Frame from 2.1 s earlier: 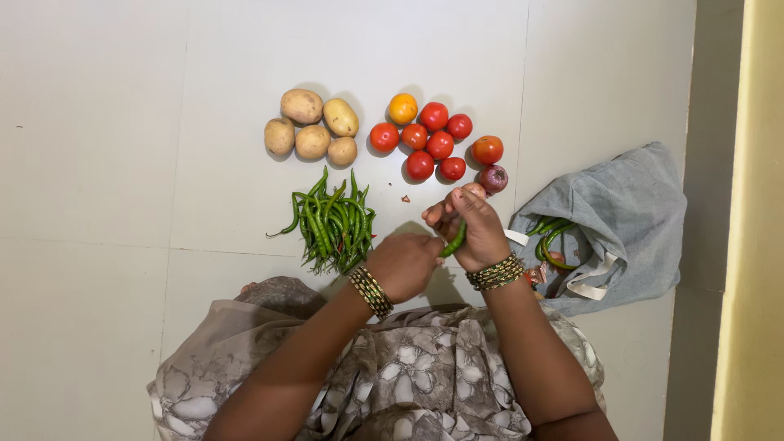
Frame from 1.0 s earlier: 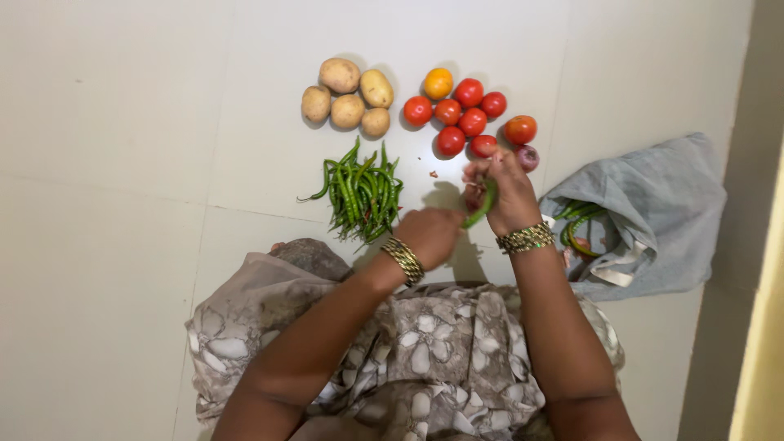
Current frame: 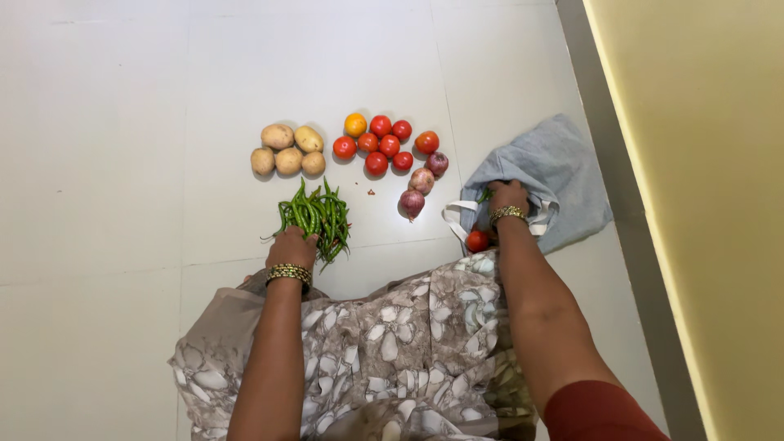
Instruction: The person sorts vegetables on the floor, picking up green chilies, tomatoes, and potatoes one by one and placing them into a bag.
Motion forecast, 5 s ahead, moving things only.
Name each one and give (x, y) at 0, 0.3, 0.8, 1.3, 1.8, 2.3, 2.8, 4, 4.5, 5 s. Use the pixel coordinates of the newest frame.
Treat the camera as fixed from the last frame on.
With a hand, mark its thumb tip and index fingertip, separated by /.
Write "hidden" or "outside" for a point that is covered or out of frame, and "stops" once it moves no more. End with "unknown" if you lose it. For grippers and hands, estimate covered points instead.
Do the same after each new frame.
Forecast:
pair of green chilies: hidden hidden (482, 198) (501, 184) (356, 207) (374, 209) (391, 203) (395, 207) (381, 203) (392, 203)
left hand: (315, 236)/(300, 235) (316, 236)/(305, 234) (312, 225)/(305, 222) (331, 226)/(325, 222) (348, 205)/(362, 218) (365, 219)/(366, 200) (383, 234)/(387, 211) (392, 238)/(391, 248) (384, 230)/(387, 242) (385, 232)/(380, 237)
right hand: (492, 191)/(492, 185) (486, 193)/(486, 192) (499, 195)/(498, 194) (517, 174)/(518, 167) (357, 237)/(350, 229) (391, 215)/(387, 206) (385, 216)/(389, 209) (389, 207)/(381, 214) (402, 189)/(376, 196) (394, 208)/(377, 215)

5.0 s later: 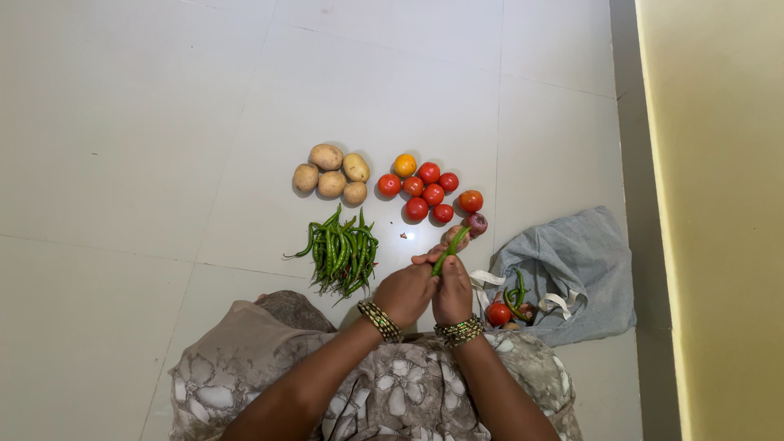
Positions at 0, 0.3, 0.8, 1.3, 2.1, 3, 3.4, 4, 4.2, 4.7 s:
pair of green chilies: (448, 251) (458, 276) (434, 240) (449, 276) (442, 250) (425, 243) (441, 256) (430, 247) (428, 246) (450, 277)
left hand: (434, 278)/(426, 280) (446, 299)/(437, 300) (424, 266)/(423, 271) (437, 297)/(426, 303) (425, 281)/(418, 285) (419, 267)/(418, 281) (434, 284)/(425, 291) (421, 270)/(413, 280) (416, 275)/(413, 279) (435, 301)/(426, 302)
right hand: (450, 257)/(431, 259) (477, 250)/(458, 263) (431, 259)/(422, 252) (462, 245)/(448, 251) (428, 255)/(417, 258) (429, 257)/(409, 256) (449, 252)/(431, 259) (452, 244)/(439, 245) (417, 260)/(410, 260) (471, 234)/(454, 245)

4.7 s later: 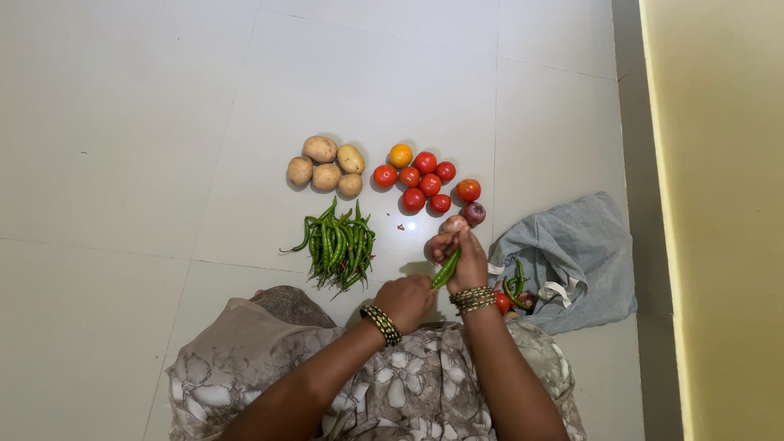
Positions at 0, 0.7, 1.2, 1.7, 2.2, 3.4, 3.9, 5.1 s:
pair of green chilies: (447, 268) (427, 234) (445, 272) (422, 233) (444, 262) (453, 270) (427, 235) (441, 242)
left hand: (433, 293)/(424, 293) (419, 263)/(417, 269) (436, 295)/(425, 299) (415, 257)/(407, 261) (434, 283)/(422, 289) (434, 295)/(424, 298) (418, 264)/(414, 273) (427, 272)/(419, 275)
right hand: (467, 224)/(451, 236) (429, 246)/(410, 250) (463, 232)/(452, 248) (425, 247)/(412, 244) (450, 234)/(434, 242) (484, 221)/(470, 238) (424, 246)/(407, 249) (432, 245)/(418, 248)

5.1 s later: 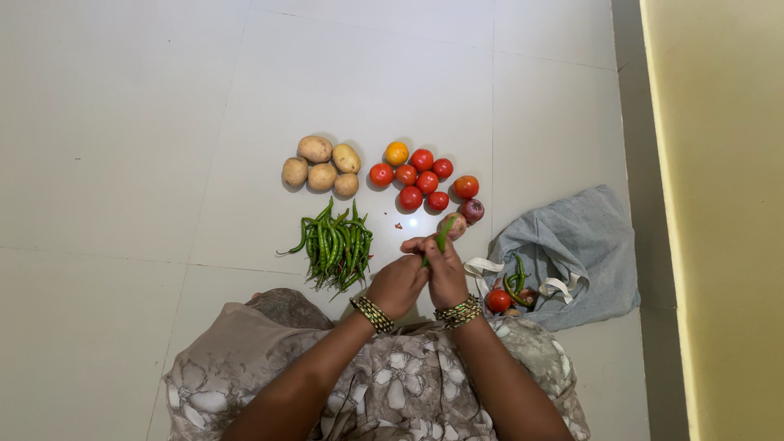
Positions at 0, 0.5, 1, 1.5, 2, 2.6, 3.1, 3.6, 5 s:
pair of green chilies: (440, 239) (446, 250) (432, 236) (449, 263) (425, 234) (447, 250) (431, 234) (448, 265) (332, 234)
left hand: (426, 269)/(418, 272) (430, 277)/(420, 286) (421, 266)/(418, 265) (432, 286)/(423, 290) (417, 262)/(413, 266) (432, 277)/(422, 285) (421, 266)/(417, 267) (437, 289)/(426, 292) (345, 249)/(335, 260)
right hand: (431, 242)/(417, 246) (498, 220)/(476, 224) (418, 243)/(405, 249) (471, 219)/(454, 227) (423, 240)/(408, 244) (488, 218)/(465, 218) (422, 242)/(409, 245) (469, 222)/(455, 230) (534, 248)/(536, 245)

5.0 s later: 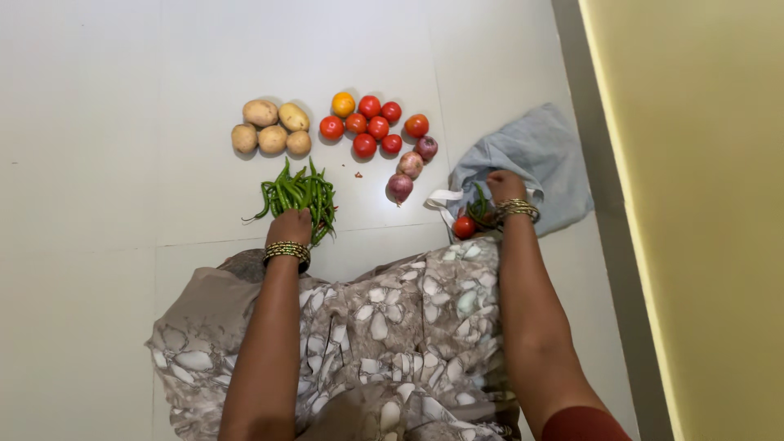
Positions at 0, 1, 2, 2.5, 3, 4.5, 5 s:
pair of curved green chilies: (479, 206) hidden (385, 214) (383, 201) (387, 202) (375, 195) (384, 217)
left hand: (307, 207)/(300, 222) (301, 207)/(293, 217) (371, 212)/(380, 213) (367, 214)/(371, 216) (373, 217)/(376, 218) (363, 215)/(365, 214) (375, 238)/(367, 239)
right hand: (487, 175)/(489, 172) (478, 205)/(484, 198) (382, 214)/(378, 204) (382, 207)/(382, 174) (383, 192)/(386, 169) (367, 204)/(357, 207) (406, 170)/(398, 180)

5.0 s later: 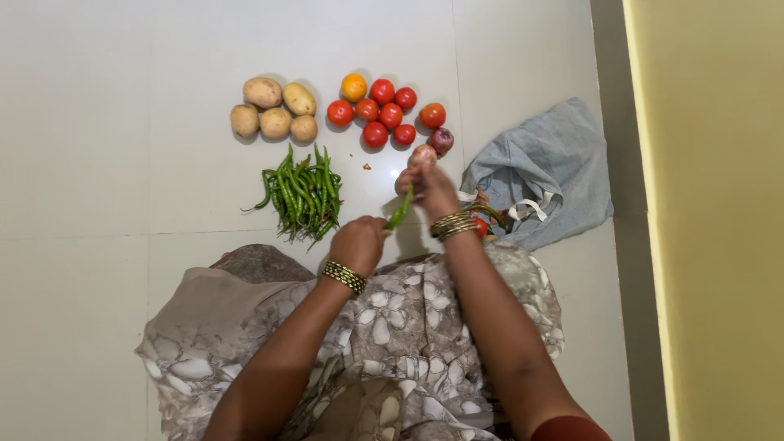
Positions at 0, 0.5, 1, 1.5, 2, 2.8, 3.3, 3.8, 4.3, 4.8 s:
pair of curved green chilies: (401, 211) (290, 184) hidden hidden hidden hidden hidden hidden hidden hidden
bunch of green and yellowish chilies: (491, 213) (519, 188) (544, 165) (525, 162) (538, 169) (564, 185) (386, 203) (351, 192) (385, 185) (399, 156)
left hand: (391, 233)/(383, 234) (307, 198)/(299, 206) (319, 196)/(304, 185) (323, 195)/(314, 185) (329, 192)/(320, 184) (330, 203)/(322, 196) (380, 210)/(395, 216) (356, 195)/(362, 198) (383, 198)/(384, 194) (389, 186)/(397, 194)
right hand: (426, 163)/(417, 173) (476, 199)/(482, 199) (542, 172)/(547, 169) (521, 167)/(522, 162) (516, 171)/(515, 174) (566, 178)/(561, 173) (404, 222)/(393, 214) (420, 203)/(415, 180) (385, 191)/(381, 175) (394, 155)/(394, 144)

